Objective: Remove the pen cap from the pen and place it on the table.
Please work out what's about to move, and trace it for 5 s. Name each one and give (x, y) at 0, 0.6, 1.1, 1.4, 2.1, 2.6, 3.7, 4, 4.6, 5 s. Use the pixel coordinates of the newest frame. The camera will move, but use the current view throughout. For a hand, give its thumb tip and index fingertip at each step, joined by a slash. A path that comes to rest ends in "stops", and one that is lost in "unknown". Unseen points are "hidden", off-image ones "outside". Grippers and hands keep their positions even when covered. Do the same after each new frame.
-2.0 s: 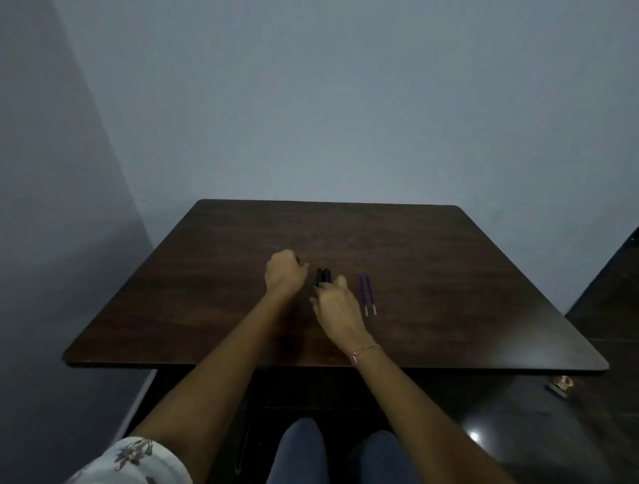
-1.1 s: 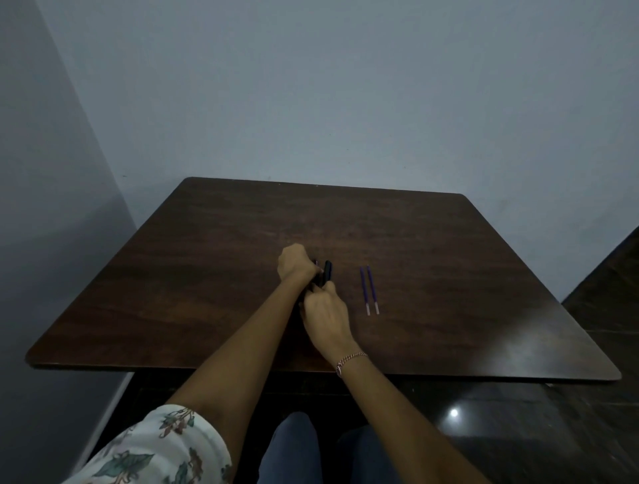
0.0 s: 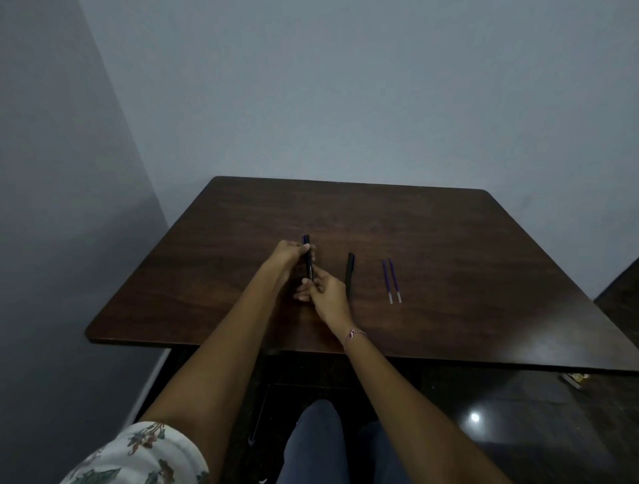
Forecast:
black pen cap: (307, 245) (307, 241) (309, 233) (289, 226) (295, 259) hidden hidden hidden hidden hidden
blue-tipped pen grip section: hidden hidden hidden (303, 243) (311, 234) (285, 248) stops
left hand: (307, 249)/(314, 254) (306, 244)/(315, 247) (308, 234)/(317, 238) (292, 225)/(295, 229) (296, 252)/(285, 260) (277, 246)/(294, 240) (290, 245)/(290, 245) (288, 251)/(293, 239) (291, 251)/(283, 247) (280, 247)/(288, 239)
right hand: (306, 280)/(307, 264) (303, 277)/(303, 276) (307, 276)/(308, 273) (308, 275)/(310, 263) (313, 271)/(311, 264) (304, 279)/(298, 269) (306, 278)/(300, 275) stops

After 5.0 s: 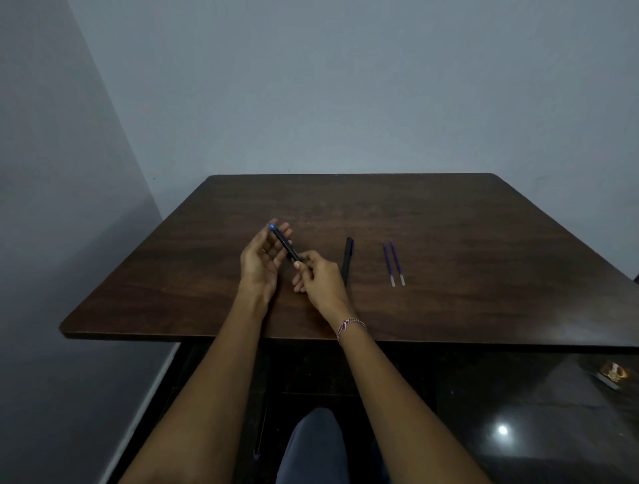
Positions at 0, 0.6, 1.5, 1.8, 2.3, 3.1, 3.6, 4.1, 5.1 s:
black pen barrel: (294, 255) (293, 255) (295, 255) (301, 253) (300, 256) (299, 255) (299, 257) (300, 257) (292, 279)
left hand: (269, 231)/(278, 223) (277, 236)/(278, 226) (280, 234)/(275, 227) stops
right hand: (300, 262)/(295, 259) (300, 262)/(291, 260) (300, 262)/(294, 259) (305, 260)/(298, 255) (306, 261)/(298, 252) (304, 262)/(296, 254) (304, 263)/(296, 256) (303, 262)/(295, 256) (287, 271)/(288, 246)

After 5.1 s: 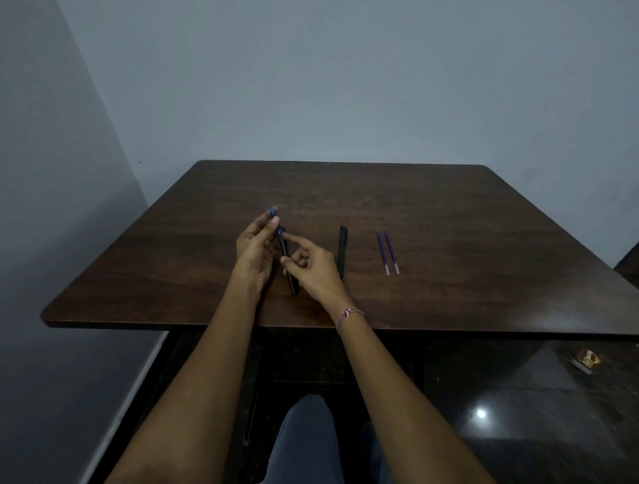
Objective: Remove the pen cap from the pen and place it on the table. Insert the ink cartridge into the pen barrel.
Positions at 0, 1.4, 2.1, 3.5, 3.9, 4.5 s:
blue-tipped pen grip section: (276, 220) (273, 240) hidden (271, 243) stops
used dark ink cartridge: hidden (286, 225) (286, 223) (263, 208) (244, 224) (233, 256)
left hand: (279, 223)/(275, 212) (270, 244)/(264, 234) (278, 222)/(276, 218) (258, 191)/(257, 188) (239, 204)/(237, 200) (240, 235)/(231, 236)
right hand: (282, 258)/(283, 233) (289, 257)/(289, 238) (286, 252)/(291, 225) (280, 259)/(284, 250) (282, 259)/(286, 251) (280, 255)/(284, 245)

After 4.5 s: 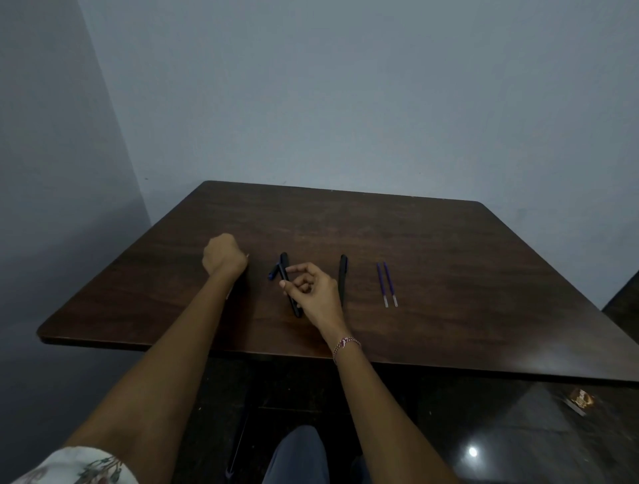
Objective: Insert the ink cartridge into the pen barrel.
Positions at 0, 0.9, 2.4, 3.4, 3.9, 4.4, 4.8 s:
black pen barrel: (290, 291) (304, 271) (324, 271) (333, 279) stops
blue ink cartridge: (390, 284) (390, 284) (391, 285) (408, 255) (395, 255) stops
left hand: (242, 258)/(233, 258) (299, 261)/(302, 257) (328, 276)/(322, 270) (335, 288)/(331, 278) stops
right hand: (281, 281)/(286, 271) (301, 264)/(307, 254) (393, 277)/(401, 275) (403, 258)/(406, 254) (388, 256)/(395, 251) (386, 256)/(392, 251) (383, 257)/(389, 251)

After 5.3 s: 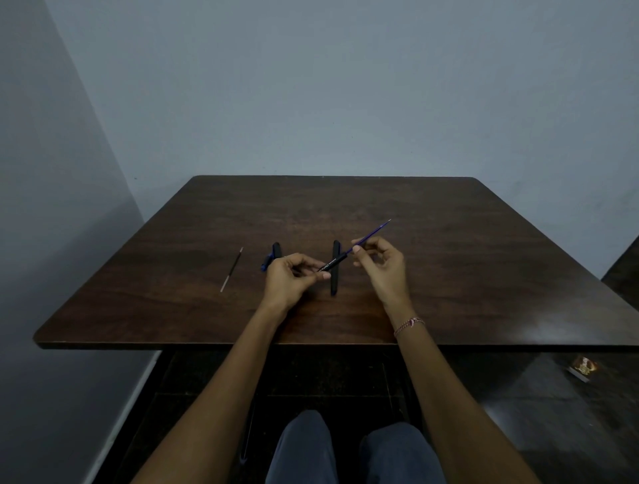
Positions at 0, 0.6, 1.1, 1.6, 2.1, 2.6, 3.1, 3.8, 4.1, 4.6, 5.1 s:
black pen barrel: (326, 268) (324, 262) (267, 250) (254, 250) (247, 247) (248, 246) (265, 251) (313, 259) stops
blue-tipped pen grip section: (267, 262) (267, 262) (267, 262) (267, 262) (279, 251) (291, 241) (304, 230) (349, 226) (365, 221) stops
blue ink cartridge: (360, 242) (342, 237) (266, 217) (248, 216) (241, 215) (244, 213) (263, 216) (334, 238) (331, 238) (339, 243) (337, 241)
left hand: (329, 277)/(325, 266) (326, 270)/(319, 263) (273, 255)/(265, 249) (259, 250)/(250, 247) (253, 253)/(244, 247) (256, 251)/(246, 247) (271, 254)/(262, 251) (313, 266)/(310, 257) stops
right hand: (356, 248)/(353, 245) (362, 242)/(352, 241) (364, 242)/(356, 237) (322, 237)/(317, 235) (260, 254)/(266, 253) (264, 261)/(271, 257) (310, 240)/(316, 227) (344, 236)/(357, 216) (359, 227)/(376, 212) stops

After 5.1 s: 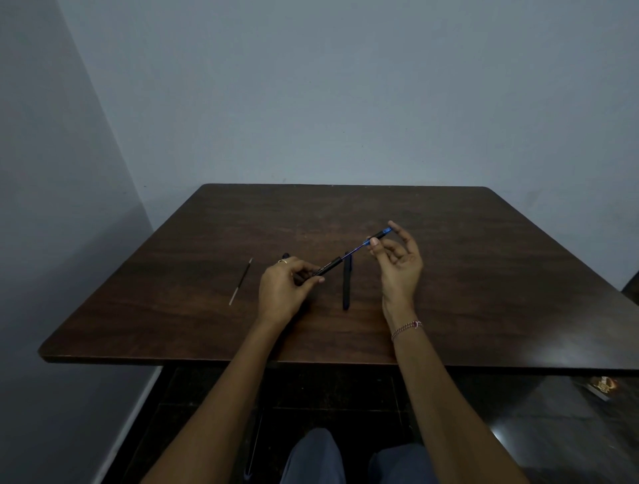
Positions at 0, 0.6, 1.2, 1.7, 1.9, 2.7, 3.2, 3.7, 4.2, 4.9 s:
blue-tipped pen grip section: (378, 236) (375, 239) (379, 240) (381, 239) (380, 239) (362, 246) (357, 249) stops
left hand: (323, 280)/(320, 268) (321, 278)/(320, 266) (322, 279)/(321, 267) (322, 278)/(320, 266) (322, 278)/(320, 266) (322, 277)/(321, 265) (321, 277)/(320, 264) (322, 275)/(324, 267) (329, 284)/(329, 277) (331, 286)/(329, 279)
right hand: (370, 241)/(391, 223) (367, 245)/(382, 225) (373, 241)/(387, 229) (375, 240)/(391, 226) (373, 240)/(389, 226) (351, 251)/(362, 237) (352, 250)/(358, 234) (353, 250)/(356, 239) (349, 250)/(348, 251) (355, 249)/(353, 232)

